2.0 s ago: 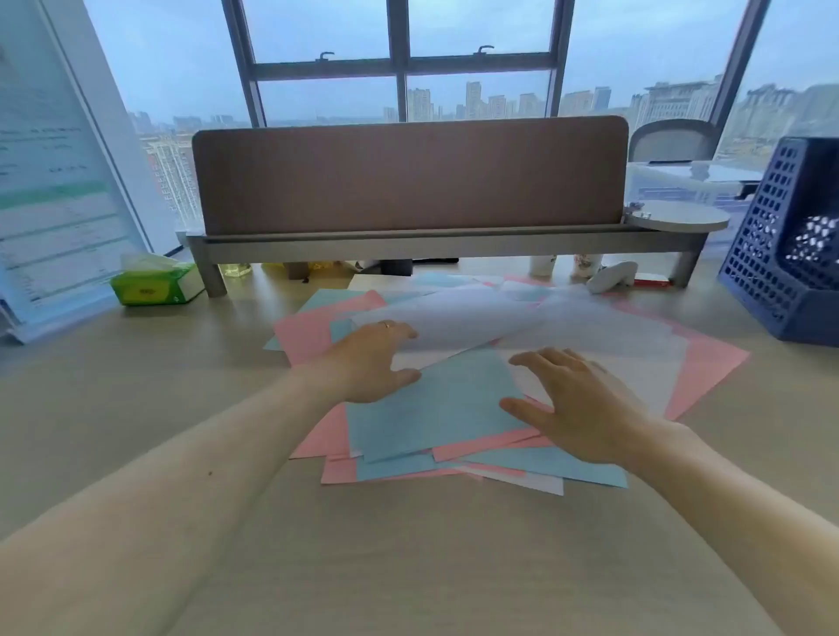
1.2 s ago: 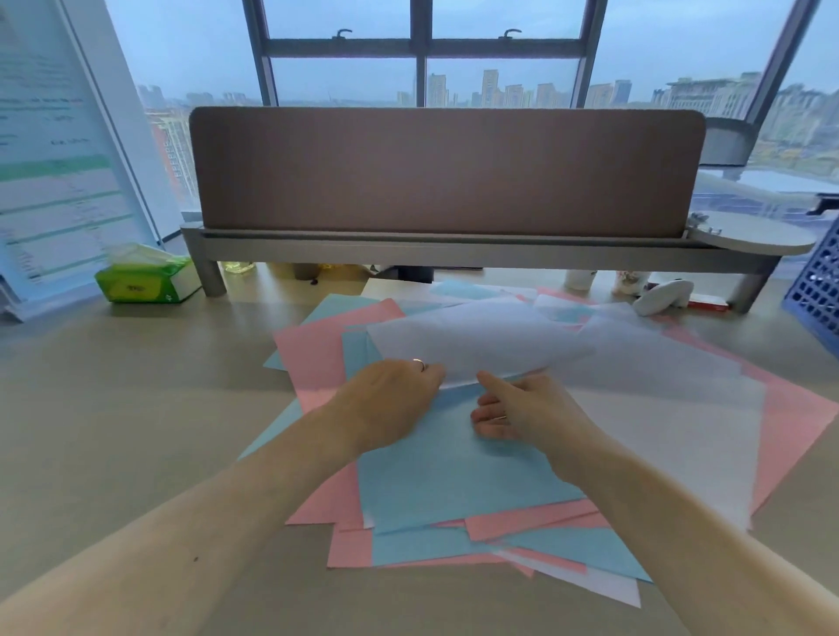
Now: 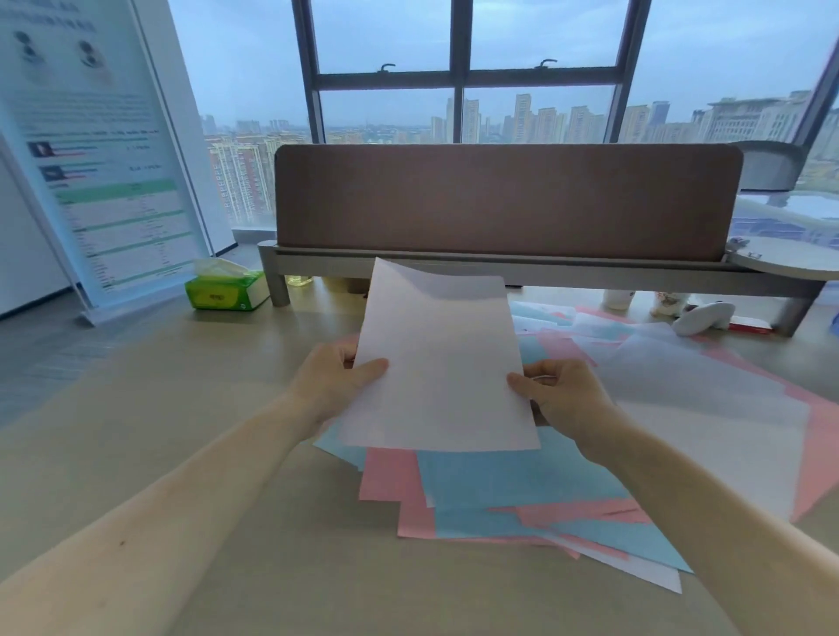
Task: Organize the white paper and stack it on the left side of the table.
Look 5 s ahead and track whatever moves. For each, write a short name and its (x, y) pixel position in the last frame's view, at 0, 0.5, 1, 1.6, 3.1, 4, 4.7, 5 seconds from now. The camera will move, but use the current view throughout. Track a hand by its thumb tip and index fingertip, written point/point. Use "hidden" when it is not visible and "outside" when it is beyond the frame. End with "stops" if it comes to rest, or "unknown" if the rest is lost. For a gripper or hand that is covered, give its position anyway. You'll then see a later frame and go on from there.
white paper sheet: (439, 361) (198, 413) (188, 391) (209, 364) (197, 367) stops
blue paper sheets: (511, 472) (511, 472) (511, 472) (511, 472) (511, 417) (500, 423) (482, 459) (459, 458)
left hand: (385, 362)/(387, 360) (133, 418)/(122, 431) (180, 421)/(163, 395) (201, 381)/(185, 361) (469, 424)/(438, 402) (424, 411)/(433, 414) (430, 448)/(432, 438) (399, 459)/(409, 435)
right hand: (511, 380)/(511, 390) (270, 411)/(270, 427) (234, 416)/(229, 425) (243, 382)/(249, 390) (556, 436)/(574, 428) (567, 420)/(561, 408) (530, 455)/(533, 442) (511, 456)/(521, 441)

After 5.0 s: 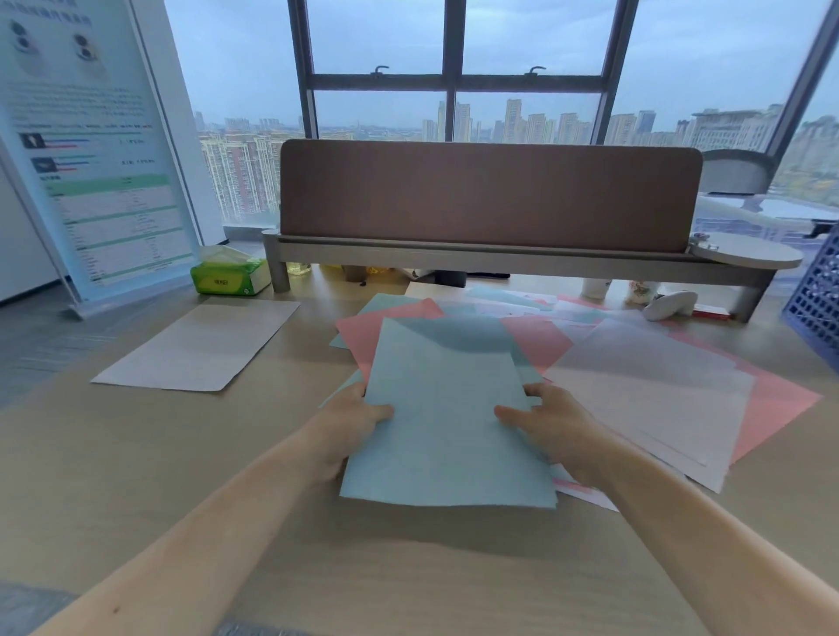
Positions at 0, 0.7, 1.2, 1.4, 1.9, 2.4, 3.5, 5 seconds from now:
blue paper sheets: (448, 409) (460, 386) (438, 363) (422, 373) (386, 288) (294, 339) (80, 472) hidden
left hand: (395, 414)/(404, 395) (415, 388)/(403, 374) (391, 356)/(381, 359) (375, 357)/(372, 340) (325, 314)/(312, 293) (195, 368)/(218, 356) (19, 500)/(0, 460) (600, 385)/(572, 376)
right hand: (493, 410)/(502, 399) (510, 372)/(531, 378) (477, 368)/(483, 352) (458, 372)/(463, 358) (435, 324)/(432, 304) (340, 350)/(343, 331) (156, 422)/(175, 395) (676, 433)/(700, 409)

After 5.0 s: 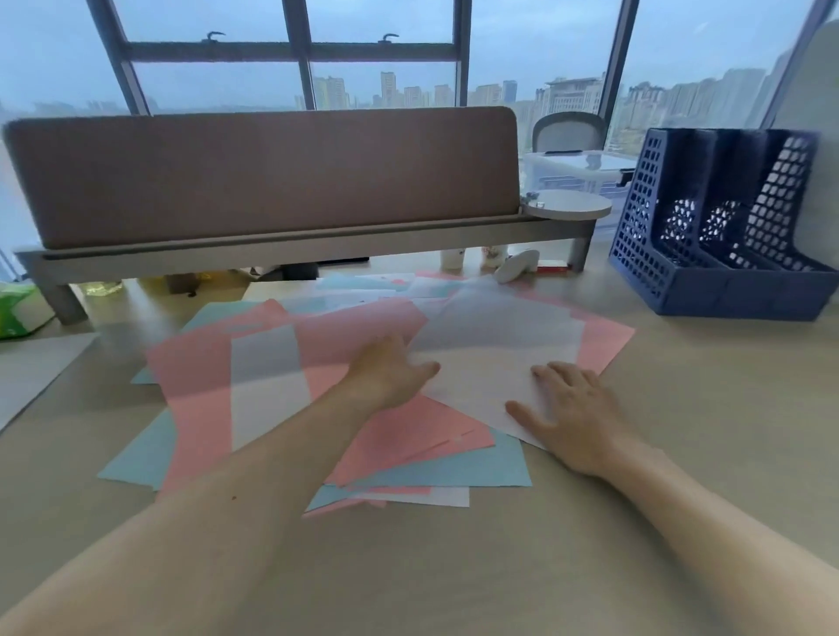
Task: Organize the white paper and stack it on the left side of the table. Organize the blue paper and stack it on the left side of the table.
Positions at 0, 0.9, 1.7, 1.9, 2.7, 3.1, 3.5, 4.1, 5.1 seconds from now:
white paper sheet: (496, 351) (493, 318) (404, 274) (327, 275) outside outside outside stops
pink paper sheets: (387, 407) (387, 407) (387, 407) (387, 407) (387, 407) (387, 407) (387, 407) (387, 407) (396, 367)
left hand: (438, 366)/(414, 361) (438, 319)/(440, 318) (332, 334)/(329, 311) (233, 335)/(238, 334) outside outside outside (301, 377)/(293, 359) (348, 357)/(354, 358)
right hand: (511, 400)/(535, 367) (512, 382)/(544, 342) (443, 321)/(442, 309) (368, 324)/(360, 324) outside/(8, 412) (4, 413)/(6, 424) (9, 397)/(32, 400) (355, 387)/(379, 363) (392, 388)/(414, 363)

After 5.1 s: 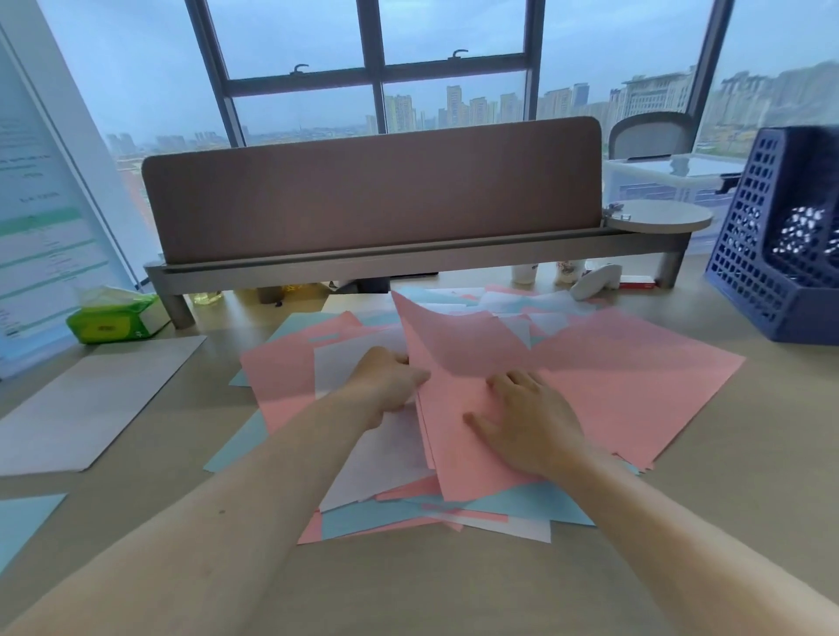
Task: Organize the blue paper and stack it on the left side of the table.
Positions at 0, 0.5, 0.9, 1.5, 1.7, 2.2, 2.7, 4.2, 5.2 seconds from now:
pink paper sheets: (472, 387) (503, 303) (567, 294) (651, 370) (634, 377) (642, 380) (643, 368) outside (777, 442)
left hand: (424, 374)/(430, 375) (433, 317)/(448, 297) (504, 344)/(509, 326) (535, 362)/(549, 351) (540, 347)/(555, 349) (601, 343)/(567, 339) (596, 364)/(571, 344) (762, 366)/(771, 364) (665, 381)/(633, 400)
right hand: (467, 408)/(489, 383) (561, 339)/(577, 311) (633, 342)/(641, 329) (719, 395)/(723, 377) (691, 405)/(690, 392) (676, 356)/(694, 370) (672, 362)/(714, 355) outside (822, 412)/outside

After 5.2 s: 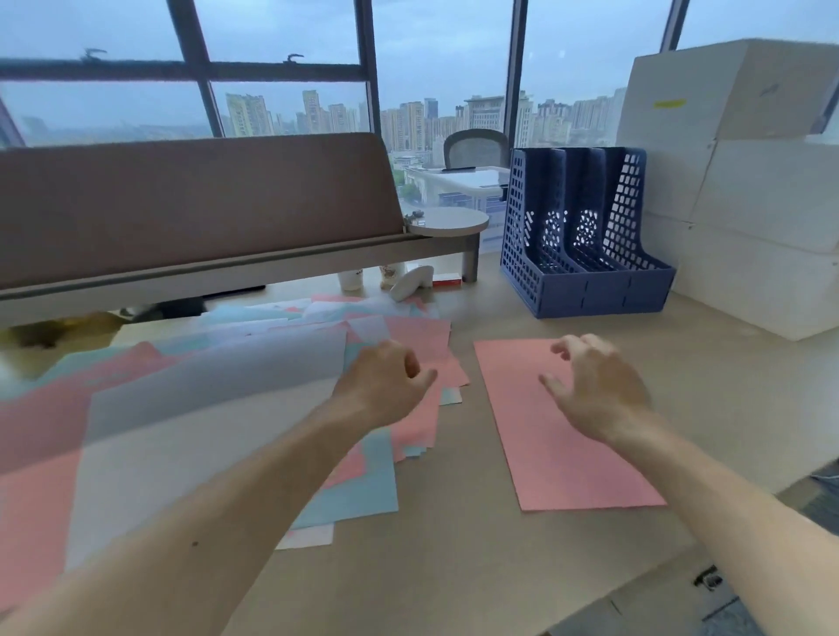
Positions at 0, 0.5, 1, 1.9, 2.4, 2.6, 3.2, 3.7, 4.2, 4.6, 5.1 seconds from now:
white paper sheet: (203, 426) (203, 426) (201, 423) (68, 320) outside outside outside outside stops
white paper sheet: hidden hidden hidden (282, 378) (282, 378) (282, 378) (282, 378) (282, 378) (282, 378) (270, 393) outside
left hand: (432, 368)/(412, 389) (159, 451)/(102, 439) (129, 425)/(135, 418) outside outside outside outside outside (177, 431)/(153, 431) (149, 418)/(164, 411) outside
right hand: (541, 373)/(555, 350) (231, 425)/(280, 384) (220, 424)/(265, 405) (183, 336)/(173, 332) outside outside outside outside (234, 436)/(269, 399) (221, 424)/(258, 385) outside

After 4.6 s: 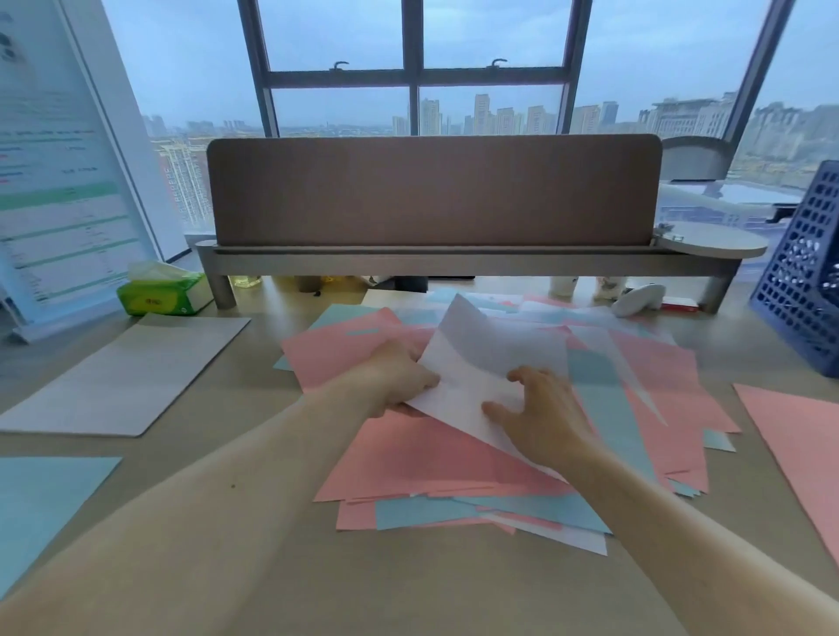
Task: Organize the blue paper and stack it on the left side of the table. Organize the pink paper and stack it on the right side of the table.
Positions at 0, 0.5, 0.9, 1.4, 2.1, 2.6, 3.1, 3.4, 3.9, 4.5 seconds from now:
white paper sheet: (496, 380) (221, 365) (119, 377) (140, 372) stops
pink paper sheets: (419, 452) (419, 452) (419, 452) (419, 452) (419, 452) (436, 395) (500, 420) (521, 428) (538, 445) (491, 439)
left hand: (430, 377)/(439, 374) (139, 352)/(137, 351) (23, 395)/(9, 385) (96, 368)/(70, 360) (367, 396)/(345, 386) (386, 397)/(364, 359) (451, 399)/(418, 381) (447, 393)/(434, 392) (482, 391)/(492, 379) (440, 388)/(416, 371)
right hand: (486, 400)/(512, 371) (272, 359)/(271, 354) (155, 381)/(176, 364) (212, 351)/(241, 340) (447, 418)/(487, 393) (488, 385)/(494, 391) (536, 411)/(585, 413) (546, 413)/(592, 409) (556, 422)/(562, 410) (557, 420)/(555, 412)

